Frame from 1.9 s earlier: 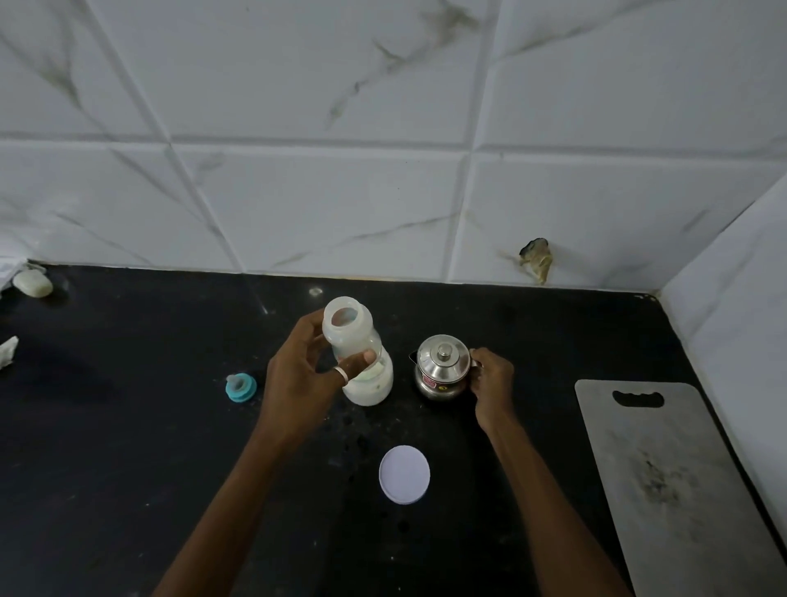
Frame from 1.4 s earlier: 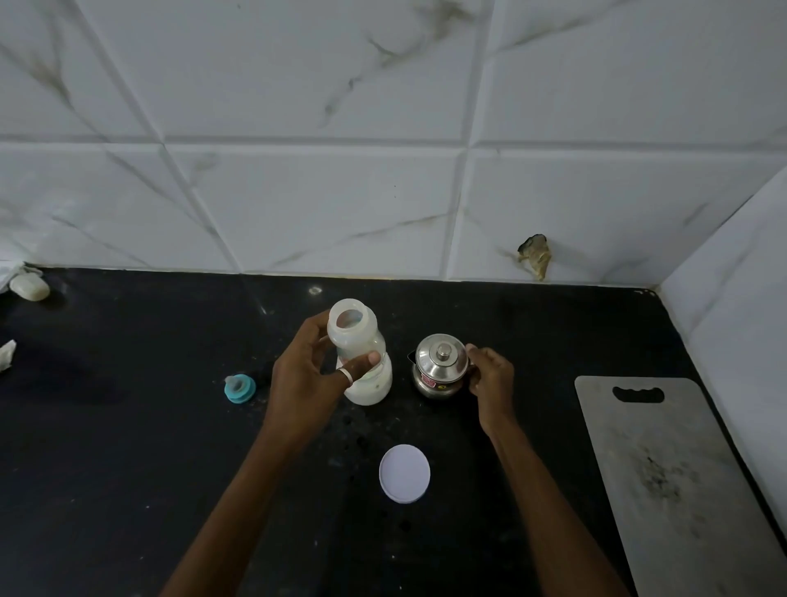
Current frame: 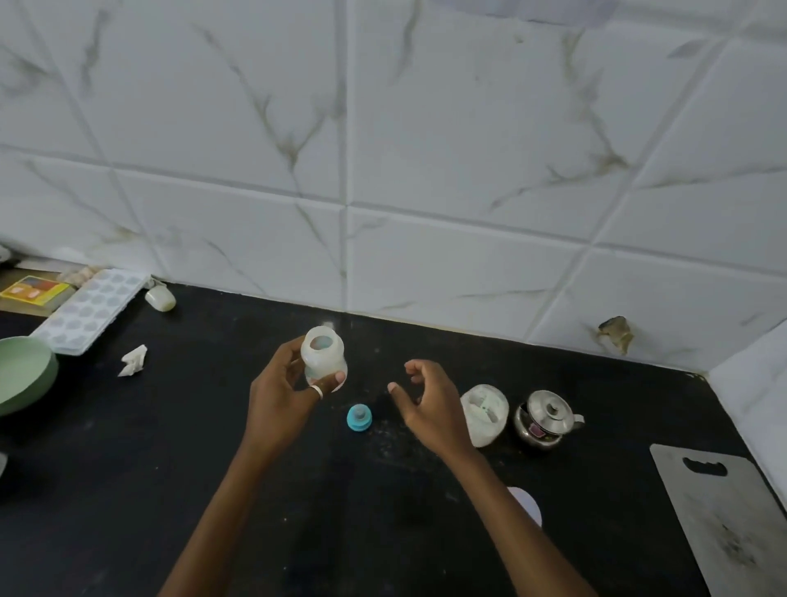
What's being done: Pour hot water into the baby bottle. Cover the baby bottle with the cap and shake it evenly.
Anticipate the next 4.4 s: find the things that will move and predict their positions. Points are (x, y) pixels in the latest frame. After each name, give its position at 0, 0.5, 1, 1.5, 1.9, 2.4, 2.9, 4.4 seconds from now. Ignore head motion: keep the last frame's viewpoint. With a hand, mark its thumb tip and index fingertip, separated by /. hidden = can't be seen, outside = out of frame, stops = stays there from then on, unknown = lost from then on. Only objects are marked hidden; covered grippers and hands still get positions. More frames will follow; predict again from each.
clear baby bottle: (325, 359) (308, 373) (313, 375) (385, 309) (528, 184) (580, 157) (571, 152) (565, 193)
blue bottle cap with nipple: (359, 417) (357, 417) (361, 413) (434, 280) (576, 109) (638, 69) (636, 71) (611, 126)
left hand: (342, 380)/(319, 340) (321, 390)/(301, 357) (326, 393)/(307, 360) (402, 327)/(381, 285) (551, 205)/(513, 144) (619, 158)/(566, 96) (623, 165)/(545, 104) (606, 209)/(566, 150)
right hand: (391, 385)/(406, 363) (351, 424)/(353, 388) (362, 424)/(354, 393) (432, 298)/(424, 262) (601, 133)/(566, 75) (678, 83)/(625, 26) (627, 60)/(629, 52) (607, 125)/(582, 81)

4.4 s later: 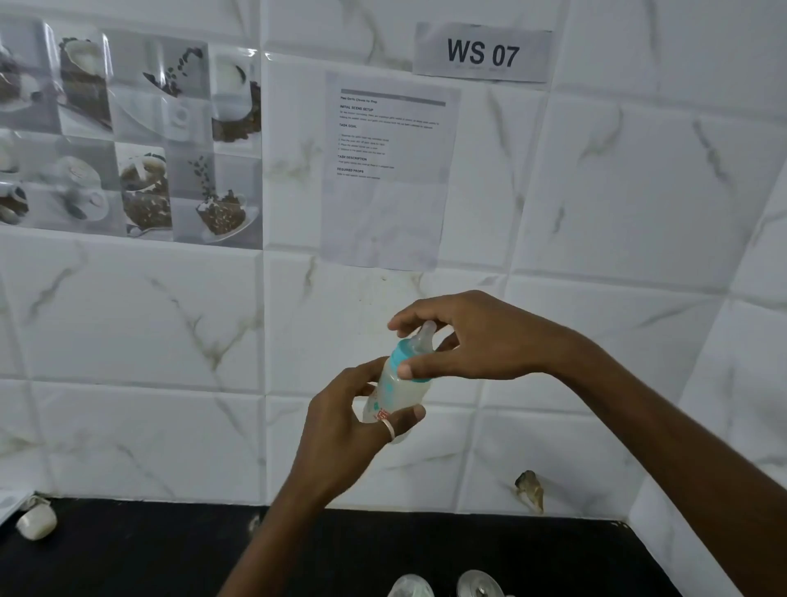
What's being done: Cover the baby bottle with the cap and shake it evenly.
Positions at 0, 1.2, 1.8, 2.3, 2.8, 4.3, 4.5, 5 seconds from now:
clear baby bottle: (395, 396) (393, 377) (389, 381) (458, 315) (414, 358) (435, 338) (467, 318) (432, 347)
blue bottle cap with nipple: (409, 356) (408, 330) (404, 336) (509, 294) (447, 315) (477, 307) (513, 304) (470, 307)
left hand: (417, 408)/(395, 366) (421, 381)/(380, 338) (393, 387)/(380, 340) (372, 361)/(358, 334) (336, 354)/(349, 348) (342, 356)/(355, 351) stops
right hand: (398, 361)/(390, 330) (389, 320)/(391, 311) (378, 358)/(387, 340) (472, 288)/(463, 290) (422, 329)/(419, 324) (454, 309)/(442, 306) (484, 298)/(463, 295) (446, 316)/(440, 307)

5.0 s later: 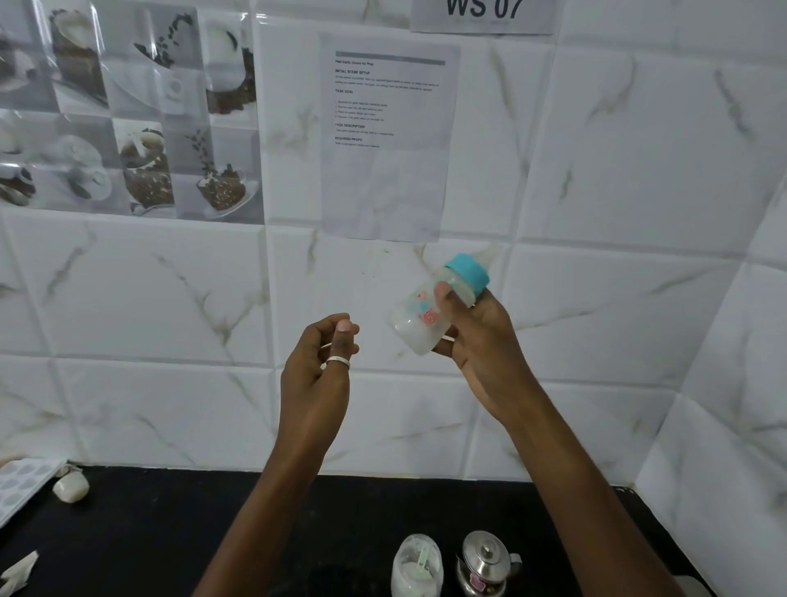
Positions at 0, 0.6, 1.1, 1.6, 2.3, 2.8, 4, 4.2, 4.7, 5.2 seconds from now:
clear baby bottle: (430, 313) (433, 313) (489, 278) (440, 313) (451, 307) (478, 278) (464, 311) (453, 316) (495, 284) (445, 326)
blue bottle cap with nipple: (469, 272) (472, 272) (542, 265) (477, 269) (487, 264) (534, 253) (506, 275) (488, 270) (547, 260) (479, 275)
right hand: (443, 281)/(440, 274) (444, 278)/(441, 277) (514, 258)/(493, 253) (455, 280)/(448, 272) (464, 275)/(459, 264) (500, 252)/(489, 247) (484, 281)/(473, 269) (475, 279)/(465, 269) (521, 263)/(499, 254) (458, 291)/(456, 278)

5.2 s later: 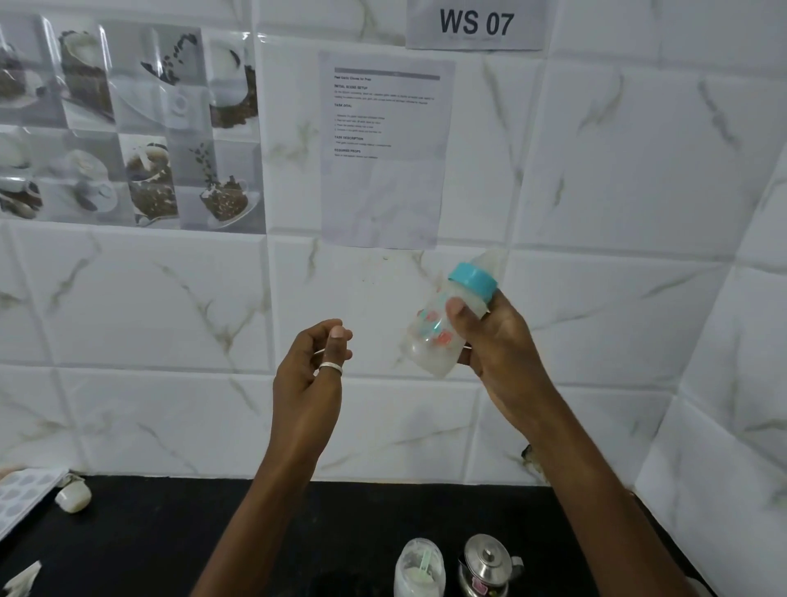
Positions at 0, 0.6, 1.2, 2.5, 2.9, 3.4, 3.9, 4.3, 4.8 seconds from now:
clear baby bottle: (443, 330) (464, 304) (487, 303) (488, 311) (479, 315) (476, 316) (464, 319) (467, 333) (522, 296)
blue bottle cap with nipple: (475, 281) (506, 273) (538, 281) (529, 275) (524, 278) (516, 279) (498, 275) (494, 287) (573, 277)
right hand: (454, 297)/(453, 284) (454, 296)/(467, 277) (488, 287)/(488, 277) (497, 290)/(490, 275) (488, 291)/(484, 279) (486, 288)/(484, 280) (469, 291)/(470, 282) (473, 307)/(475, 293) (533, 277)/(521, 271)

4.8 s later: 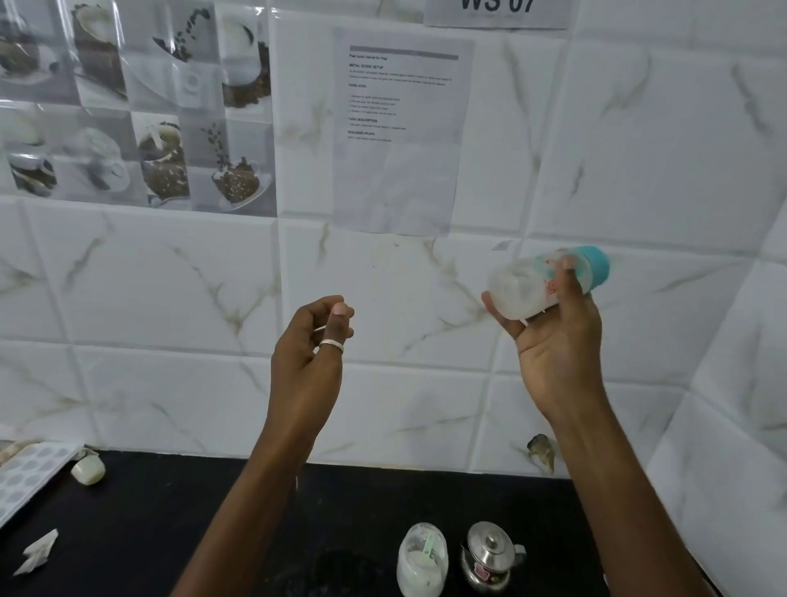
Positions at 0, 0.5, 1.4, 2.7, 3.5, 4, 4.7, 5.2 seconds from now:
clear baby bottle: (537, 284) (488, 315) (504, 307) (508, 295) (506, 300) (508, 298) (482, 327) (528, 304)
blue bottle cap with nipple: (592, 266) (529, 275) (547, 268) (555, 264) (553, 264) (557, 266) (511, 277) (575, 272)
left hand: (335, 305)/(348, 301) (332, 306)/(344, 301) (325, 307)/(335, 302) (326, 305)/(337, 303) (333, 305)/(343, 302) (317, 306)/(333, 304) (325, 303)/(340, 302) (334, 304)/(347, 302)
right hand: (551, 265)/(537, 259) (505, 291)/(495, 279) (523, 278)/(512, 273) (525, 273)/(512, 267) (527, 274)/(517, 264) (530, 276)/(517, 267) (498, 296)/(489, 288) (552, 277)/(532, 274)

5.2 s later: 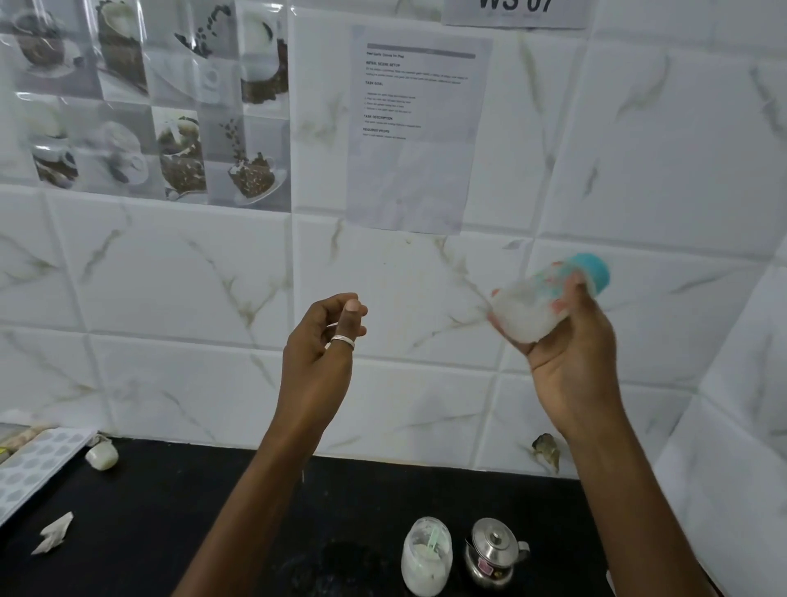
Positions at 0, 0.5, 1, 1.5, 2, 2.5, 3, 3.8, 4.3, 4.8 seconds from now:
clear baby bottle: (541, 303) (499, 320) (534, 306) (487, 330) (526, 297) (483, 326) (515, 303) (491, 316) (515, 298) (504, 312)
blue bottle cap with nipple: (589, 272) (535, 273) (583, 273) (520, 282) (579, 271) (516, 279) (566, 274) (528, 274) (565, 266) (548, 275)
right hand: (565, 276)/(545, 273) (522, 289)/(513, 280) (557, 282)/(540, 273) (508, 299)/(501, 284) (551, 275)/(535, 267) (496, 292)/(492, 282) (542, 284)/(528, 271) (512, 283)/(507, 272) (539, 268)/(531, 263) (527, 282)/(523, 276)

